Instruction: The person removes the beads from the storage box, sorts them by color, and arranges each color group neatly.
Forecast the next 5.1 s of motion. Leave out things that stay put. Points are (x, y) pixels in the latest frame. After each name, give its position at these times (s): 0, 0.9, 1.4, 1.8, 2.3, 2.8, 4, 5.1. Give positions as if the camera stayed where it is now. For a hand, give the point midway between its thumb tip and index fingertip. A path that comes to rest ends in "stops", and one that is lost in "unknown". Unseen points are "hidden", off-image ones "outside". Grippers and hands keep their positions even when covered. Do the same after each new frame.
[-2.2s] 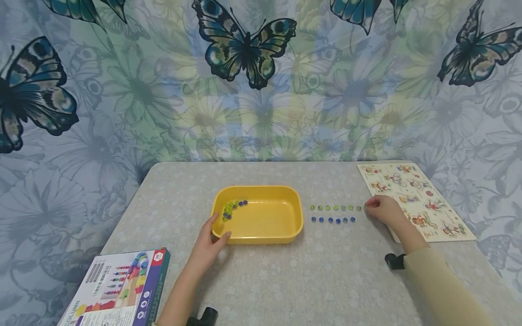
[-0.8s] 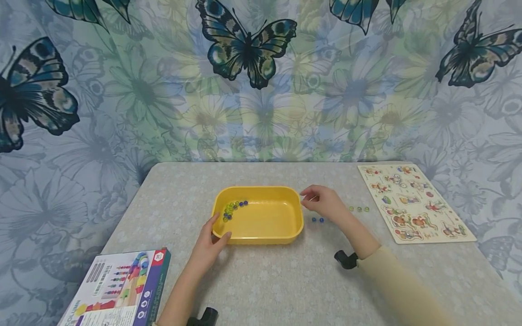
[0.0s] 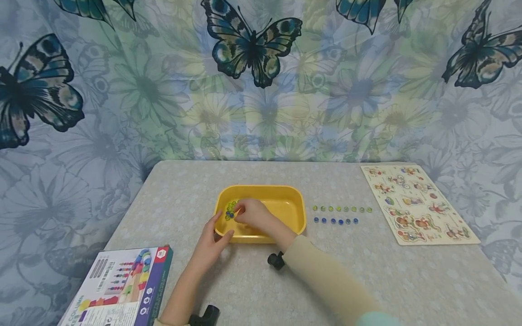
blue glass bead: (232, 216) (233, 216) (237, 210) (290, 198) (363, 213) (363, 219) stops
right hand: (228, 217) (226, 218) (231, 213) (283, 200) (354, 213) (355, 220) (290, 204) (220, 218)

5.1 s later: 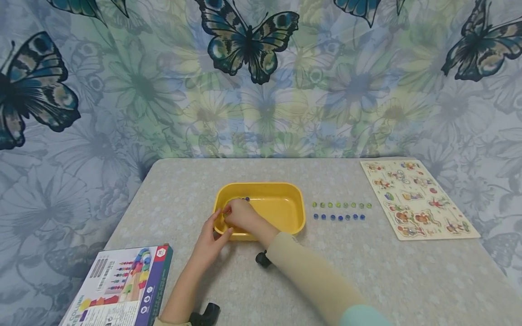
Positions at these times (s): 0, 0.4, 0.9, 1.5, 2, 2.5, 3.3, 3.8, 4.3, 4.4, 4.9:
green glass bead: (226, 215) (225, 215) (230, 212) (300, 198) (318, 205) (315, 209) stops
right hand: (219, 216) (219, 219) (226, 218) (293, 201) (311, 208) (308, 209) (309, 207) (286, 195) (240, 208) (233, 208) (226, 208)

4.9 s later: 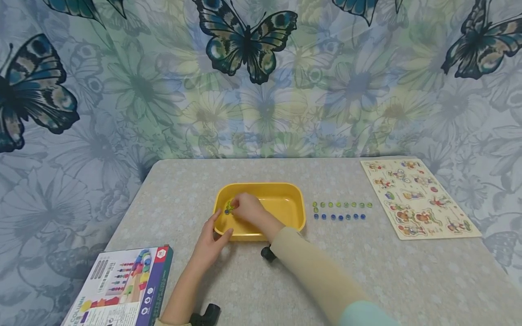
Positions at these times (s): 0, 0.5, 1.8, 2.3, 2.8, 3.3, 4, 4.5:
green glass bead: (232, 206) (230, 208) (295, 192) (325, 204) (322, 208) stops
right hand: (225, 209) (225, 212) (287, 196) (319, 207) (316, 210) (316, 211) (291, 199) (243, 209)

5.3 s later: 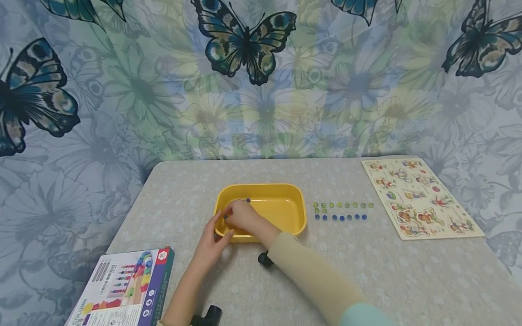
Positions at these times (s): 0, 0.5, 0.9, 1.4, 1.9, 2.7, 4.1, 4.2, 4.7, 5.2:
blue glass bead: (226, 219) (226, 220) (226, 218) (238, 215) (316, 195) (372, 215) stops
right hand: (218, 218) (219, 222) (220, 224) (232, 220) (308, 199) (365, 216) (298, 201) (288, 204) (247, 215) (226, 215)

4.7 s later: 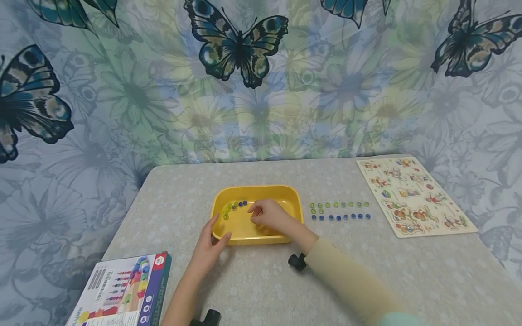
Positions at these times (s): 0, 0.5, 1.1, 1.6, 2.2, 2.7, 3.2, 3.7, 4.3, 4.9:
green glass bead: (226, 216) (226, 216) (226, 216) (231, 216) (300, 202) (331, 205) (330, 209) stops
right hand: (244, 216) (223, 217) (220, 219) (228, 223) (291, 207) (324, 209) (323, 211) (324, 211) (288, 197) (239, 208)

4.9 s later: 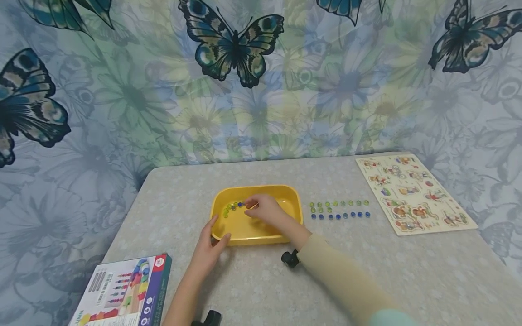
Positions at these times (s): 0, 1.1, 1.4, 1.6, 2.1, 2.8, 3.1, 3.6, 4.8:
green glass bead: (226, 215) (224, 216) (224, 215) (225, 216) (242, 208) (336, 202) (336, 205) (338, 209) (338, 210)
right hand: (238, 208) (216, 218) (216, 220) (217, 220) (238, 213) (328, 204) (329, 206) (330, 209) (257, 204)

